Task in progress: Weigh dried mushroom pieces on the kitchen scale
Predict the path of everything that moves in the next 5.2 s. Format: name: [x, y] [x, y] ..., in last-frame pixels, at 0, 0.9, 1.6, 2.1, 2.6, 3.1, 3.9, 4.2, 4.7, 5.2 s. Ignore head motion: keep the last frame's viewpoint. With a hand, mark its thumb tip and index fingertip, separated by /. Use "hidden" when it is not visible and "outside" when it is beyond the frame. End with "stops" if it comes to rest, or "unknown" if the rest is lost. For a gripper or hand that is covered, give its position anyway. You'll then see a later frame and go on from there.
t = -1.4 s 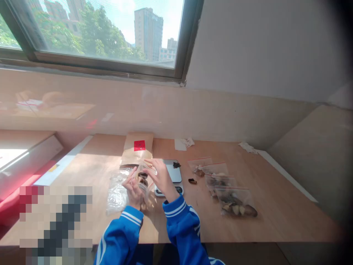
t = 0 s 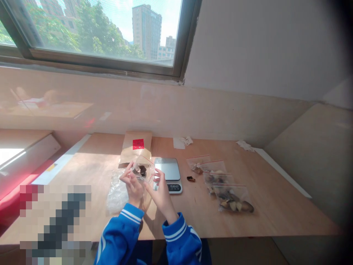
clear zip bag of dried mushroom pieces: [143, 177] [161, 181] [168, 189] [166, 193] [167, 195] [168, 197] stops
left hand: [131, 175]/[131, 170] [150, 176]/[153, 172] [155, 185]/[158, 182] [150, 181]/[151, 181] [152, 184]/[153, 184] [154, 185]/[154, 186] [155, 186]/[154, 183] [155, 186]/[155, 185] [155, 186]/[154, 185] [158, 188]/[157, 186]
right hand: [147, 183]/[156, 169] [179, 173]/[173, 171] [182, 178]/[176, 171] [187, 182]/[182, 181] [187, 186]/[182, 184] [189, 185]/[184, 185] [184, 187]/[183, 185] [184, 186]/[183, 185] [185, 187]/[183, 186] [182, 188]/[182, 185]

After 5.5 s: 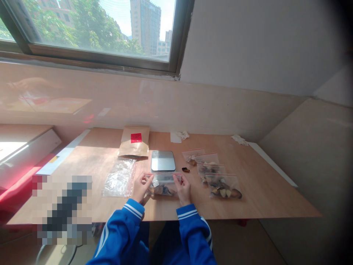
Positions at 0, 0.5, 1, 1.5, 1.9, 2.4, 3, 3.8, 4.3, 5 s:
clear zip bag of dried mushroom pieces: [164, 185] [163, 185] [163, 187] [163, 187] [163, 187] [161, 188] [159, 187] [155, 190] [155, 190] [158, 188]
right hand: [175, 177]/[174, 175] [175, 176]/[175, 175] [174, 178]/[173, 176] [172, 178]/[171, 177] [173, 178]/[172, 178] [167, 180]/[165, 180] [165, 180]/[164, 175] [163, 180]/[161, 180] [159, 180]/[158, 180] [166, 178]/[163, 180]

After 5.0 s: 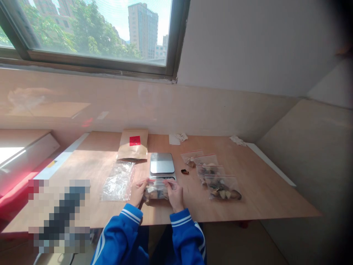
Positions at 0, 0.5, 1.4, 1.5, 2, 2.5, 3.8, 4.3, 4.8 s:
clear zip bag of dried mushroom pieces: [157, 191] [158, 189] [186, 158] [188, 156] stops
brown paper pouch with red label: [133, 145] [133, 145] [133, 145] [133, 145] [133, 145] [133, 145] [133, 156] [134, 158] [137, 159]
single dark dried mushroom piece: [185, 172] [185, 172] [185, 172] [183, 172] [162, 158] stops
left hand: [150, 179]/[154, 182] [135, 175]/[147, 179] [136, 174]/[149, 183] [138, 175]/[149, 183] [138, 175]/[149, 184] [132, 168]/[130, 160] [127, 170]/[130, 165] [131, 174]/[134, 168] [133, 176]/[137, 169]
right hand: [166, 181]/[163, 183] [177, 178]/[170, 182] [183, 173]/[179, 169] [183, 173]/[179, 169] [180, 164]/[176, 160] [185, 173]/[181, 166] [128, 168]/[127, 166] unknown

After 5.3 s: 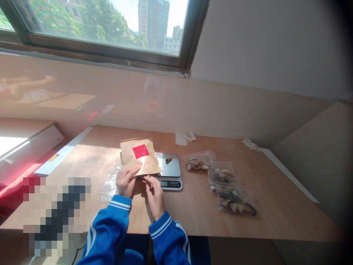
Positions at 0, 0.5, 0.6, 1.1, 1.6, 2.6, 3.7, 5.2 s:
handful of dried mushroom pieces: [147, 180] [166, 175] [167, 171] [174, 166] [174, 165] [174, 165] [175, 164] [173, 162]
right hand: [149, 185]/[144, 179] [167, 177]/[167, 171] [169, 171]/[169, 165] [178, 165]/[177, 163] [175, 168]/[173, 163] [182, 160]/[186, 160] [181, 160]/[182, 159] [179, 160]/[179, 157]

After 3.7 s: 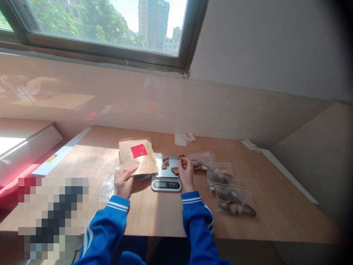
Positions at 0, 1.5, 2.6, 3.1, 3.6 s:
right hand: [180, 161]/[181, 159] [178, 161]/[178, 158] [176, 159]/[177, 158] [177, 171]/[179, 169] [175, 176]/[172, 173]

